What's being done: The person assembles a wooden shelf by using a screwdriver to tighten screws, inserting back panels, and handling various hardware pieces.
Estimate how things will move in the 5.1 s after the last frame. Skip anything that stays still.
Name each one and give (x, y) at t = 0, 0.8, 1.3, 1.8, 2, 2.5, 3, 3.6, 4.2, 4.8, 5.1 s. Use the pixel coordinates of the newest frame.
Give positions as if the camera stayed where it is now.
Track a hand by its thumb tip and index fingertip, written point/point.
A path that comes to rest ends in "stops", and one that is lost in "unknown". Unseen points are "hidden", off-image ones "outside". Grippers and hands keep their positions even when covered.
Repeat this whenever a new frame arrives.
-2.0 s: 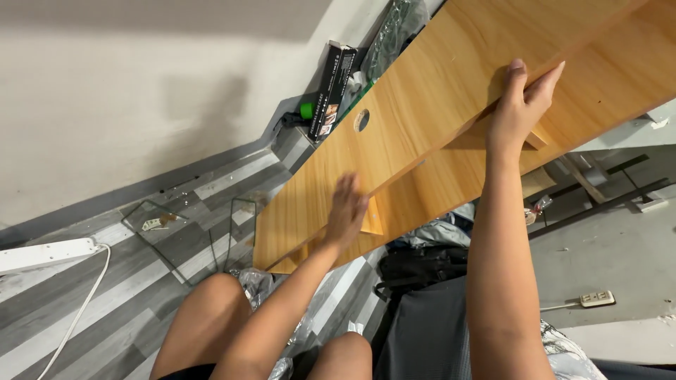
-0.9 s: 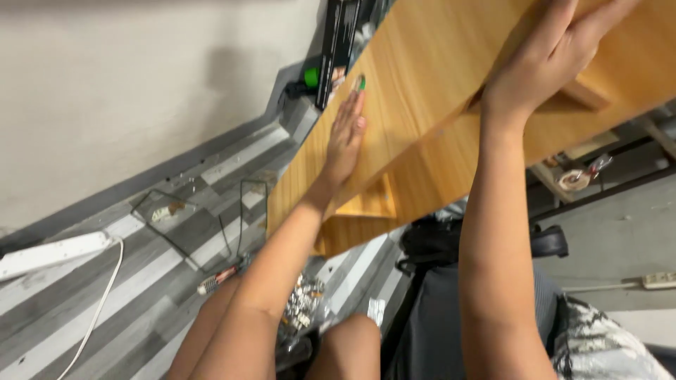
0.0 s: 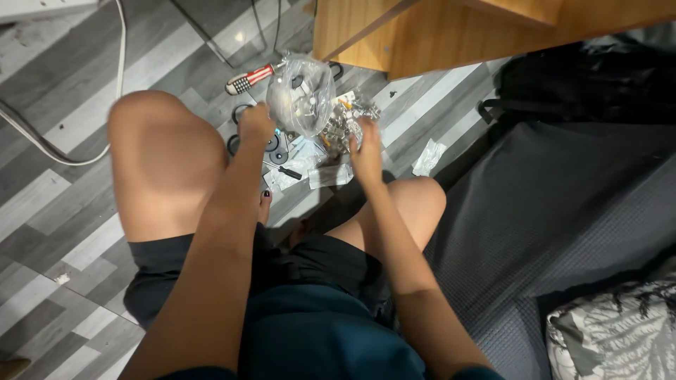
dark gray grommet cap: (270, 142) (270, 100) (285, 42) (298, 19) (298, 16) (297, 14) (290, 15) (283, 16) (335, 70) (350, 72) (352, 76)
small black round disc: (279, 155) (279, 155) (291, 154) (285, 137) (292, 126) (302, 125) (297, 125) (279, 125) stops
dark gray plastic ring: (235, 145) (235, 145) (235, 145) (235, 145) (235, 145) (235, 145) (235, 145) (260, 132) (318, 95) (352, 105) (353, 105)
left hand: (266, 119)/(266, 111) (282, 103)/(266, 89) (280, 27)/(280, 19) outside/(290, 6) outside/(295, 6) outside/(295, 4) (280, 7)/(285, 11) (270, 3)/(279, 5) (349, 81)/(340, 72) (344, 80)/(356, 58) (345, 89)/(357, 59)
right hand: (354, 137)/(362, 120) (320, 155)/(321, 144) (294, 154)/(295, 145) (293, 135)/(288, 137) (300, 125)/(288, 123) (310, 125)/(297, 118) (302, 124)/(300, 124) (273, 151)/(266, 144) (356, 104)/(336, 113) (368, 114)/(371, 92) (383, 93)/(367, 91)

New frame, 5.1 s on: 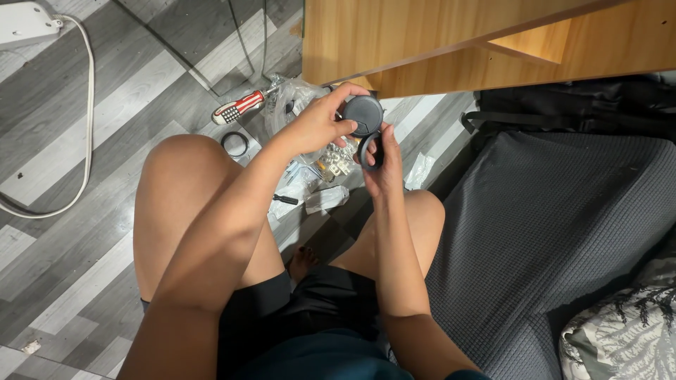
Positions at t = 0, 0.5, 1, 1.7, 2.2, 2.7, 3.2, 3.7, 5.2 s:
dark gray grommet cap: (362, 115) (362, 115) (358, 108) (357, 106) (357, 108) (357, 111) (366, 106) (393, 121) (388, 137)
dark gray plastic ring: (371, 152) (363, 154) (357, 147) (349, 146) (356, 149) (356, 151) (361, 151) (374, 163) (366, 166)
left hand: (354, 127)/(366, 97) (360, 127)/(365, 94) (358, 122)/(362, 81) (361, 122)/(362, 80) (360, 128)/(366, 98) (358, 127)/(361, 98) (360, 125)/(365, 96) (371, 143)/(383, 132) (385, 144)/(376, 132)
right hand: (391, 129)/(373, 126) (389, 121)/(377, 136) (379, 115)/(362, 112) (377, 116)/(365, 124) (378, 119)/(368, 127) (379, 117)/(366, 126) (386, 117)/(369, 123) (431, 134)/(387, 105) (419, 133)/(386, 115)

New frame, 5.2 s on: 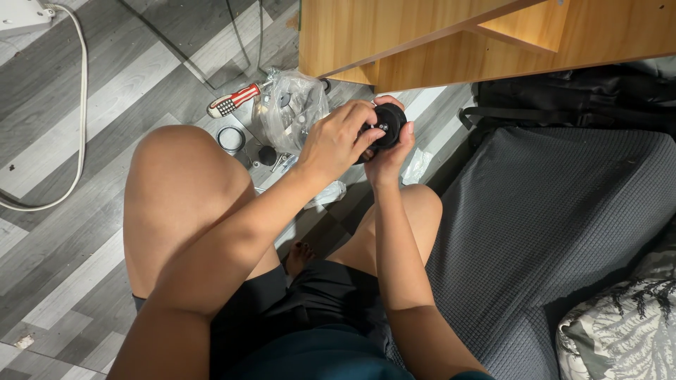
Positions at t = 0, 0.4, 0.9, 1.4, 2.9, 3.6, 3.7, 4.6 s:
dark gray grommet cap: (384, 126) (381, 120) (369, 108) (359, 118) hidden (343, 130) (351, 130) (373, 129)
dark gray plastic ring: (362, 156) (360, 152) (346, 146) (343, 148) (311, 164) (353, 164) (360, 165) (375, 159)
dark gray plastic ring: (230, 139) (230, 139) (230, 139) (230, 139) (312, 119) (353, 126) (357, 127) (380, 126)
left hand: (381, 133)/(372, 121) (376, 129)/(375, 114) (364, 116)/(359, 103) (339, 102)/(337, 97) (283, 96)/(302, 113) (353, 111)/(342, 113) (360, 112)/(349, 114) (370, 112)/(376, 120)
right hand: (415, 121)/(381, 104) (406, 116)/(377, 99) (388, 100)/(361, 84) (378, 111)/(354, 98) (276, 143)/(276, 141) (353, 136)/(344, 137) (363, 137)/(351, 136) (391, 135)/(379, 131)

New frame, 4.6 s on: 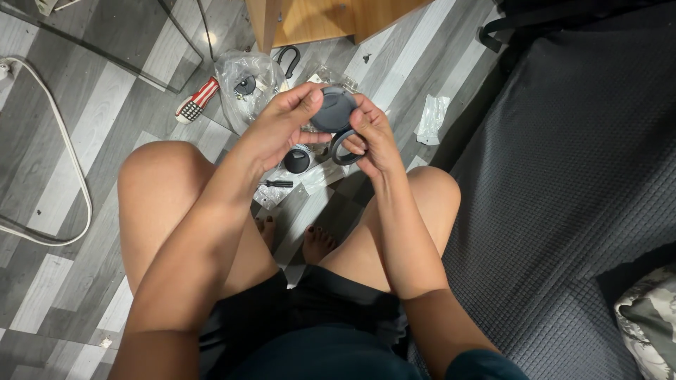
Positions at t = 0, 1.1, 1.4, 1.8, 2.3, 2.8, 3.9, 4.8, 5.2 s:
dark gray grommet cap: (333, 110) (419, 217) (582, 377) outside outside outside outside outside outside
dark gray plastic ring: (348, 147) (416, 237) outside outside outside outside hidden outside outside
dark gray plastic ring: (333, 108) (425, 191) (580, 317) outside outside outside outside outside outside
left hand: (316, 91)/(334, 96) (426, 194)/(439, 165) (657, 379)/outside outside outside outside outside outside outside
right hand: (359, 110)/(346, 108) (460, 216)/(442, 193) outside/(593, 317) outside outside outside outside outside outside

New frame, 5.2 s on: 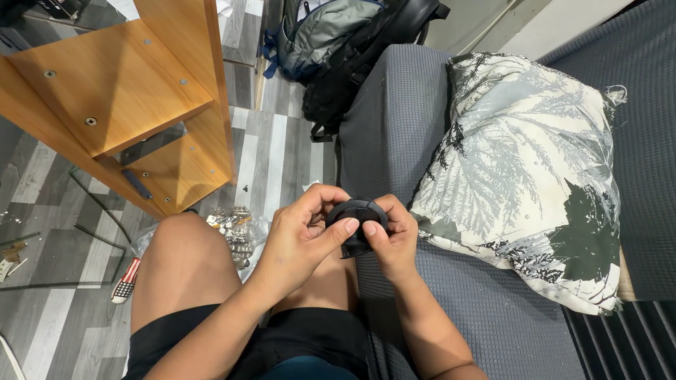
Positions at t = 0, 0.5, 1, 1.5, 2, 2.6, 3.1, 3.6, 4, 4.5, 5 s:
dark gray grommet cap: (356, 221) (358, 220) (363, 218) (361, 217) (357, 225) (353, 218) (340, 197) (355, 202) (355, 201) (346, 198) (338, 202)
dark gray plastic ring: (356, 248) (353, 247) (362, 256) (364, 257) (361, 257) (363, 252) (358, 234) (357, 258) (362, 257) (361, 244) (363, 249)
dark gray plastic ring: (356, 216) (358, 216) (363, 217) (361, 216) (357, 224) (353, 218) (342, 195) (355, 200) (355, 199) (346, 196) (337, 200)
left hand: (354, 223)/(348, 208) (355, 220)/(352, 206) (337, 214)/(351, 203) (334, 211)/(351, 205) (333, 210)/(348, 212) (337, 200)/(346, 217) (342, 212)/(334, 199) (346, 218)/(330, 187) (362, 208)/(346, 173) (351, 204)/(343, 188) (346, 210)/(335, 190)
right hand: (368, 223)/(369, 219) (370, 222)/(371, 225) (400, 221)/(368, 210) (396, 223)/(368, 214) (390, 232)/(372, 224) (379, 205)/(350, 201) (375, 204)/(356, 190) (368, 212)/(357, 198) (369, 203)/(354, 197) (367, 209)/(356, 193) (358, 217)/(353, 197)

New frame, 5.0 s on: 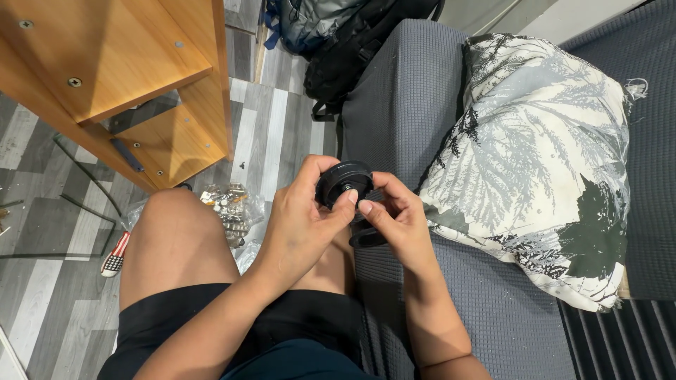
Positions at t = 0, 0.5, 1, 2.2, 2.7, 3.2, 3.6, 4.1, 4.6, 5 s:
dark gray grommet cap: (344, 187) (350, 197) (360, 217) (343, 207) (341, 204) (347, 207) (344, 211) (342, 195) (329, 190) (328, 186)
dark gray plastic ring: (368, 237) (370, 223) hidden (363, 250) (360, 248) (358, 245) (356, 247) (352, 238) (351, 234) (356, 230)
dark gray plastic ring: (344, 185) (350, 200) (360, 216) (343, 204) (341, 203) (346, 206) (344, 210) (342, 194) (329, 189) (328, 185)
left hand: (355, 196)/(343, 174) (353, 214)/(356, 179) (349, 249)/(364, 196) (343, 219)/(335, 218) (340, 213)/(334, 216) (346, 221)/(337, 214) (327, 201)/(331, 203) (334, 204)/(334, 181) (322, 194)/(318, 163) (322, 194)/(315, 153)
right hand: (364, 204)/(360, 183) (368, 207)/(369, 186) (373, 227)/(377, 220) (374, 215)/(363, 204) (375, 211)/(361, 203) (363, 212)/(354, 201) (354, 213)/(351, 204) (356, 197)/(345, 193) (348, 202)/(341, 190) (346, 203)/(347, 170)

